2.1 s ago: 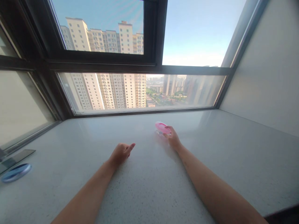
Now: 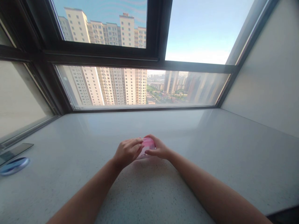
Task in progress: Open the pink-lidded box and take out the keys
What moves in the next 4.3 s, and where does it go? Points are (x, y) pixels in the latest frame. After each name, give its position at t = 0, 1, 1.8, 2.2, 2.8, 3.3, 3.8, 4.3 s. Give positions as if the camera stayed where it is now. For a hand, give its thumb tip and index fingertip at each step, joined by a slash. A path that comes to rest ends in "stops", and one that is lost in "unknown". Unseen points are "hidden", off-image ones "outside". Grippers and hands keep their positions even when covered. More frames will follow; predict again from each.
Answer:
left hand: (141, 148)/(143, 146) (142, 147)/(145, 143) (143, 150)/(141, 136) (143, 155)/(143, 139) (144, 155)/(144, 139) (144, 154)/(144, 140) (145, 155)/(144, 139) (144, 155)/(142, 135)
right hand: (146, 154)/(144, 140) (145, 160)/(141, 139) (145, 160)/(142, 142) (146, 158)/(142, 143) (147, 151)/(143, 142) (146, 150)/(142, 142) (146, 149)/(143, 141) (147, 147)/(144, 140)

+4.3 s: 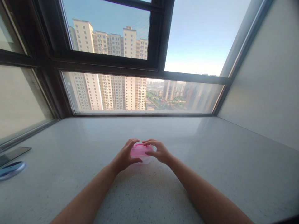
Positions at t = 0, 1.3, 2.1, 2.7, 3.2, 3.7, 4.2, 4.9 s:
left hand: (143, 161)/(141, 142) (143, 162)/(137, 135) (142, 160)/(137, 135) (142, 160)/(135, 133) (142, 161)/(137, 134) (140, 161)/(136, 135) (139, 160)/(137, 141) (139, 160)/(138, 142)
right hand: (146, 153)/(143, 146) (151, 139)/(146, 141) (154, 140)/(151, 137) (148, 150)/(142, 143) (144, 152)/(141, 137) (142, 153)/(143, 136) (142, 155)/(145, 135) (142, 156)/(144, 136)

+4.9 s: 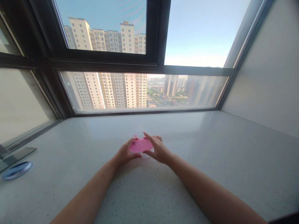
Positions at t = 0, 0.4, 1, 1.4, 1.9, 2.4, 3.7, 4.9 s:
clear plastic box with pink handle: (141, 150) (141, 150) (142, 152) (142, 153) (142, 153) (142, 153) (140, 149) (129, 136)
pink oval tray lid: (141, 146) (141, 146) (142, 144) (143, 147) (142, 150) (142, 151) (153, 133) (119, 155)
bunch of keys: hidden hidden hidden hidden hidden hidden (141, 150) (131, 138)
left hand: (141, 157)/(139, 139) (141, 154)/(140, 139) (139, 150)/(139, 140) (136, 148)/(139, 140) (137, 149)/(140, 143) (135, 150)/(141, 145) (134, 147)/(138, 145) (124, 137)/(126, 135)
right hand: (144, 153)/(145, 133) (145, 153)/(147, 132) (146, 151)/(149, 131) (148, 148)/(148, 131) (150, 147)/(146, 135) (151, 146)/(148, 144) (163, 134)/(160, 131) (156, 136)/(157, 131)

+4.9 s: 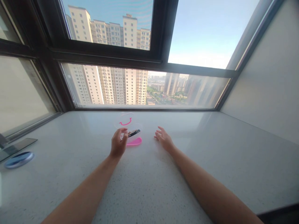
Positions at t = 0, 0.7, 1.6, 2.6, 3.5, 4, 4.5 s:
clear plastic box with pink handle: (131, 131) (145, 137) (146, 133) (137, 138) (135, 140) (135, 138) (133, 138)
bunch of keys: (133, 133) (146, 140) (147, 135) (141, 141) (140, 144) (140, 144) (138, 146)
left hand: (126, 132)/(128, 130) (137, 138)/(134, 128) (140, 152)/(137, 148) (145, 151)/(146, 141) (144, 151)/(144, 140) (143, 151)/(143, 140) (141, 148)/(142, 137)
right hand: (157, 133)/(157, 128) (152, 135)/(146, 135) (150, 137)/(154, 128) (144, 148)/(146, 132) (144, 149)/(145, 132) stops

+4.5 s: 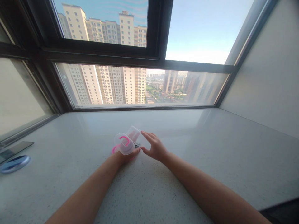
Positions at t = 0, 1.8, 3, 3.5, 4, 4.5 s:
clear plastic box with pink handle: (130, 138) (132, 137) (133, 137) (140, 132) (140, 132) (143, 133)
left hand: (140, 147)/(141, 137) (142, 151)/(143, 140) (142, 149)/(141, 141) (137, 140)/(136, 134) (138, 141)/(128, 124) (135, 139)/(132, 127)
right hand: (143, 147)/(141, 132) (144, 146)/(142, 131) (145, 145)/(143, 130) (149, 137)/(152, 127) (153, 135)/(151, 129) (149, 139)/(149, 130)

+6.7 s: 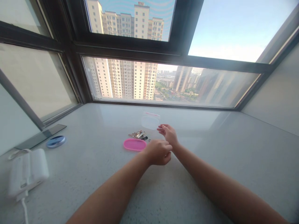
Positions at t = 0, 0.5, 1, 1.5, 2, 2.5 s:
right hand: (163, 126)/(161, 126) (166, 133)/(165, 134) (164, 137)/(162, 138) (161, 139)/(160, 140) stops

